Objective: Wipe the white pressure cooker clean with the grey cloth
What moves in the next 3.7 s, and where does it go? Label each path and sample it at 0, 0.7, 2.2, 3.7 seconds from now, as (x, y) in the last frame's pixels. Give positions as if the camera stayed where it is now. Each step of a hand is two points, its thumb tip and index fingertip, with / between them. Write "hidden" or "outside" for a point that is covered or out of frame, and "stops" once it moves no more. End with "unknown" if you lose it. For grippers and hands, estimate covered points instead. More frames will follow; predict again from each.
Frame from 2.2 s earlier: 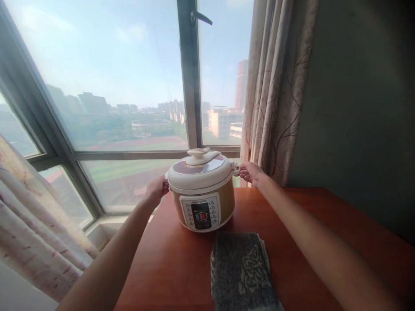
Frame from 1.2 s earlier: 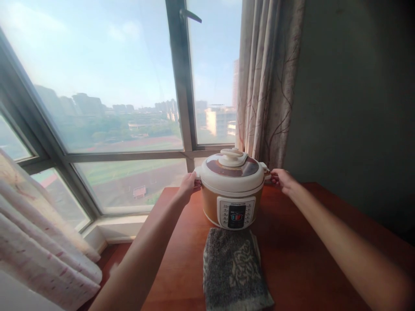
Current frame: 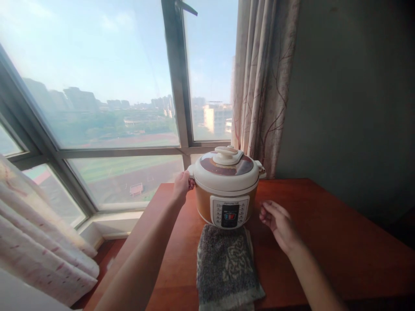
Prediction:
grey patterned cloth: (227, 265) (226, 264) (226, 261) (251, 258)
left hand: (191, 173)/(191, 181) (190, 172)/(191, 180) (222, 260)/(217, 244) (222, 257)/(235, 249)
right hand: (262, 203)/(260, 205) (209, 288)/(204, 262) (240, 257)/(229, 253) (273, 255)/(247, 248)

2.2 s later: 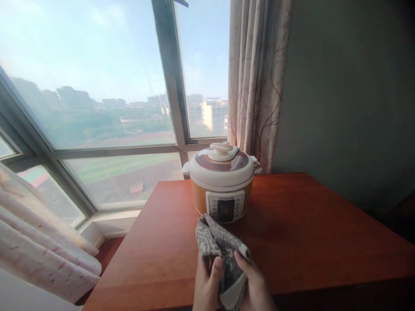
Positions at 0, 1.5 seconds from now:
grey patterned cloth: (222, 255) (244, 250)
left hand: (217, 254)/(213, 238) (215, 250)/(227, 242)
right hand: (234, 250)/(225, 247) (264, 247)/(239, 241)

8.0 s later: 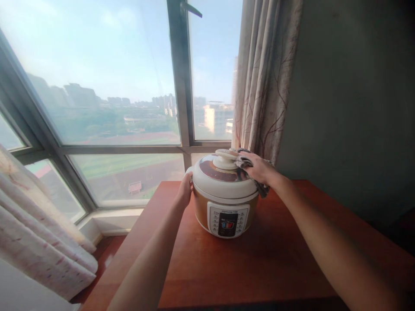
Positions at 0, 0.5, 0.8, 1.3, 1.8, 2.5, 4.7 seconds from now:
grey patterned cloth: (253, 171) (251, 172) (235, 187) (212, 172) (231, 179) (254, 165) (219, 151)
right hand: (241, 165)/(234, 156) (240, 183)/(234, 164) (212, 207)/(208, 179) (192, 166)/(191, 168) (212, 197)/(206, 175) (249, 162)/(245, 156) (210, 149)/(211, 150)

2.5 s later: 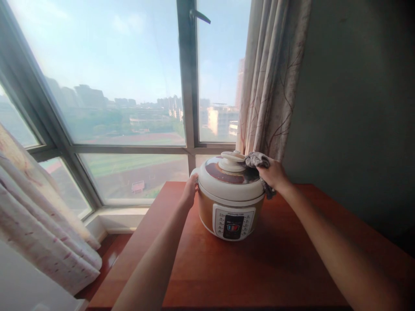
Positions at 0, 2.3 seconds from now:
grey patterned cloth: (260, 168) (225, 154)
right hand: (255, 164)/(251, 158) (215, 151)/(216, 152)

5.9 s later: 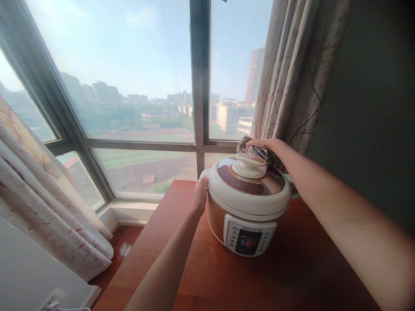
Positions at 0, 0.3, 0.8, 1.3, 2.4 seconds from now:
grey patterned cloth: (256, 159) (279, 163) (285, 170) (277, 157) (285, 188)

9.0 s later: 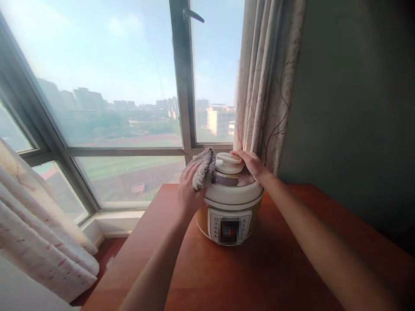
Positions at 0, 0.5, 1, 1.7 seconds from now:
grey patterned cloth: (203, 170) (201, 180) (199, 192) (228, 186)
right hand: (236, 149)/(229, 155) (236, 148)/(229, 155) (236, 149)/(229, 154) (246, 144)/(231, 153)

